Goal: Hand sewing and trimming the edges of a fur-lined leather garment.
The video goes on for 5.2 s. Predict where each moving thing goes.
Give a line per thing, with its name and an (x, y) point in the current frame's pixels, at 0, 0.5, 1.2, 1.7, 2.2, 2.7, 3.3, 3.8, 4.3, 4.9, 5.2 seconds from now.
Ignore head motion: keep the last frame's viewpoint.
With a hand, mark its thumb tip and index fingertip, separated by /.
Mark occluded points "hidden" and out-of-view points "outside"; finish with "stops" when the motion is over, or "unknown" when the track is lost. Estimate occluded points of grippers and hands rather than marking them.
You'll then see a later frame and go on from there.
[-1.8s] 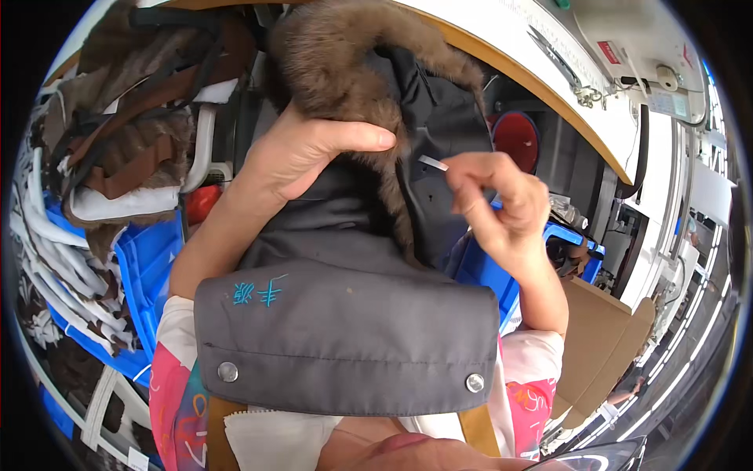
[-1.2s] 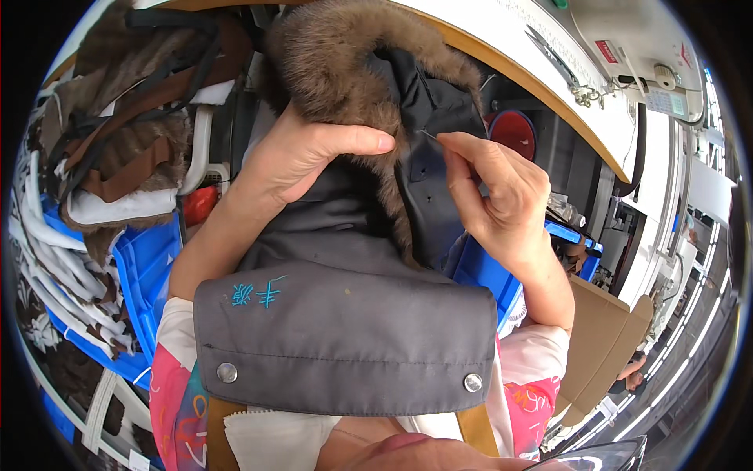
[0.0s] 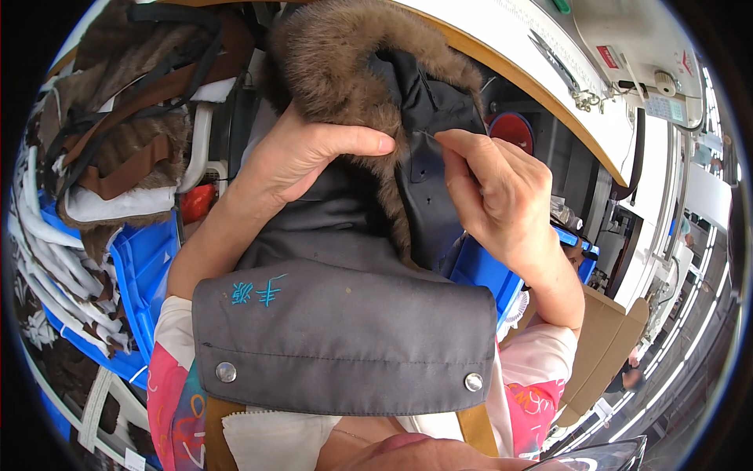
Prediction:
right hand: (456, 156)/(449, 142) (454, 148)/(447, 140) (441, 123)/(436, 134) (450, 133)/(441, 128) (444, 131)/(433, 135) (448, 142)/(440, 138) (454, 139)/(440, 134) (443, 141)/(447, 137) (438, 134)/(434, 137) (442, 144)/(442, 142) (438, 144)/(436, 143)

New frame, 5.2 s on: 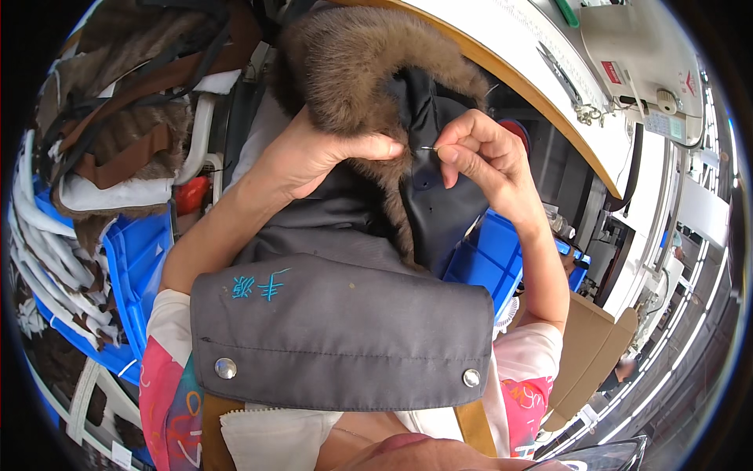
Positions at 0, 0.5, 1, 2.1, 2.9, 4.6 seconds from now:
brown fur garment with black lining: (384, 110) (386, 111) (387, 113) (383, 104) (348, 81) (387, 107)
left hand: (391, 151)/(395, 99) (399, 156)/(402, 94) (399, 162)/(403, 96) (398, 144)/(411, 89) (367, 138)/(378, 81) (386, 136)/(383, 100)
right hand: (443, 150)/(441, 149) (453, 145)/(452, 144) (453, 149)/(449, 148) (448, 145)/(454, 138) (379, 153)/(391, 140) (654, 63)/(636, 41)

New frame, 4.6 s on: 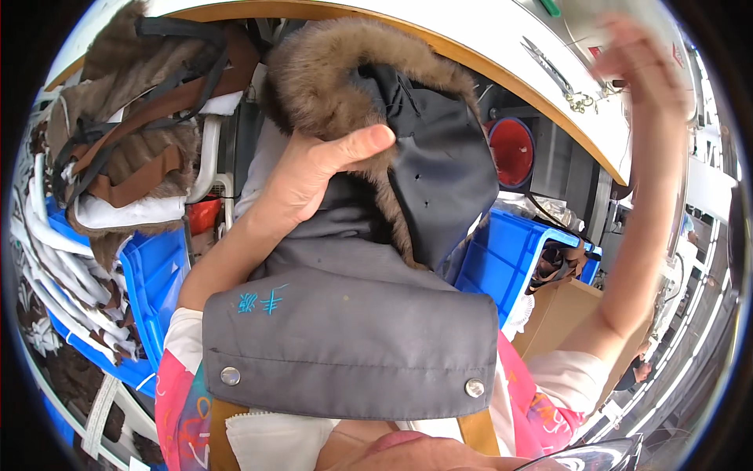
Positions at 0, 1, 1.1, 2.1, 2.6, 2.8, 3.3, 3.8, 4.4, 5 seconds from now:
sewing needle: hidden (423, 127) (420, 130) (477, 142) (485, 95) (454, 143) (449, 143) (447, 140) (438, 135) (444, 142)
left hand: (379, 142)/(374, 109) (394, 155)/(392, 121) (395, 153)/(393, 118) (391, 148)/(391, 108) (422, 157)/(403, 86) (423, 154)/(414, 104) (419, 154)/(413, 105) (422, 164)/(410, 96) (409, 148)/(407, 104) (407, 157)/(403, 111)
right hand: (622, 32)/(602, 15) (443, 143)/(441, 132) (441, 137)/(439, 128) (493, 144)/(486, 146) (503, 112)/(495, 105) (480, 162)/(471, 147) (474, 165)/(467, 148) (461, 173)/(471, 152) (459, 140)/(459, 140) (468, 156)/(469, 149)

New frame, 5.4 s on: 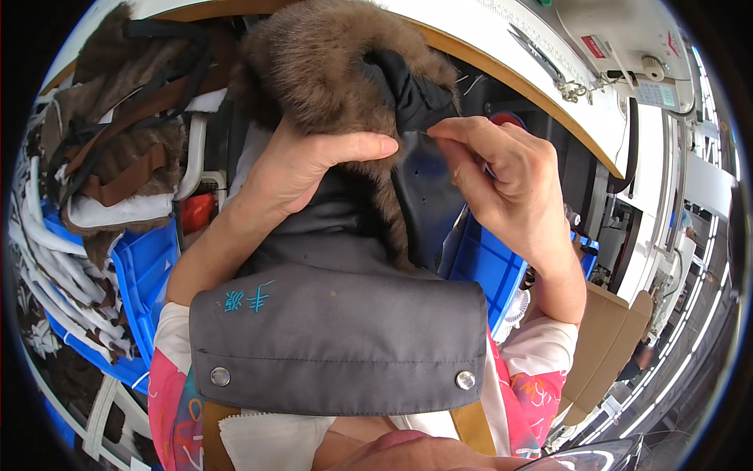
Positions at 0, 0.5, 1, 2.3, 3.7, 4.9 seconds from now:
sewing needle: (421, 132) (419, 129) (412, 132) (414, 140) (420, 143) (438, 135)
left hand: (388, 147)/(387, 96) (387, 146)/(387, 97) (376, 150)/(384, 112) (385, 150)/(380, 98) (395, 151)/(385, 96) (409, 150)/(400, 84)
right hand: (452, 149)/(453, 140) (452, 149)/(444, 140) (437, 136)/(433, 133) (443, 133)/(439, 135) (434, 142)/(436, 148) (454, 125)/(449, 130)

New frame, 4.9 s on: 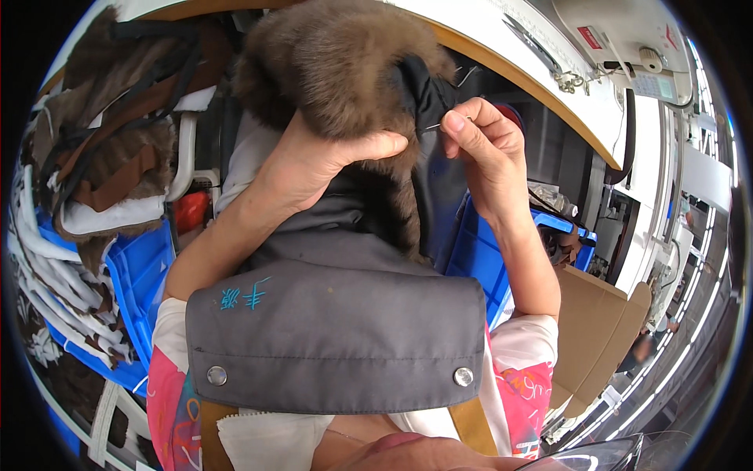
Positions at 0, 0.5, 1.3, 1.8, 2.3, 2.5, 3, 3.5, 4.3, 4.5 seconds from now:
left hand: (402, 143)/(391, 76) (399, 145)/(383, 75) (409, 147)/(394, 79) (401, 147)/(393, 84) (408, 151)/(397, 80) (408, 150)/(397, 80) (403, 152)/(396, 89) (413, 145)/(404, 85) (400, 137)/(402, 94) (401, 137)/(404, 99)
right hand: (448, 117)/(443, 122) (444, 127)/(446, 130) (441, 129)/(455, 135) (449, 113)/(450, 127) (453, 132)/(449, 133) (456, 134)/(451, 133) (451, 123)/(453, 142) (454, 133)/(449, 135) (458, 139)/(458, 137) (465, 144)/(464, 139)

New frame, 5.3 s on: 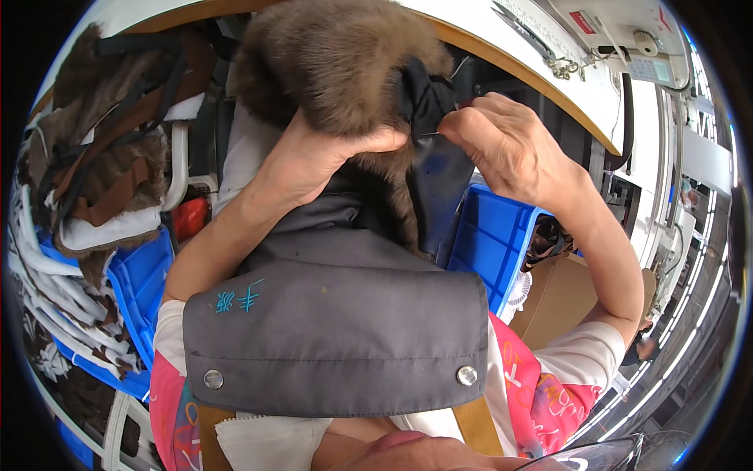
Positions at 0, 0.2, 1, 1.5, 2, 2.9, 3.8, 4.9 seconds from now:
brown fur garment with black lining: (365, 99) (364, 100) (370, 104) (337, 131) (316, 179) (331, 112) (341, 108) (352, 117)
sewing needle: (432, 134) (428, 137) (430, 143) (386, 94) (333, 195) (383, 146) (392, 143) (405, 152)
left hand: (394, 135)/(395, 90) (394, 133)/(391, 84) (399, 144)/(399, 96) (300, 91)/(327, 73) (340, 191)/(332, 145) (354, 137)/(353, 97) (359, 140)/(360, 103) (368, 146)/(375, 122)
right hand: (462, 141)/(467, 139) (456, 150)/(461, 145) (460, 155)/(455, 146) (410, 99)/(380, 60) (339, 199)/(347, 168) (415, 158)/(407, 146) (408, 152)/(409, 147) (437, 162)/(425, 147)

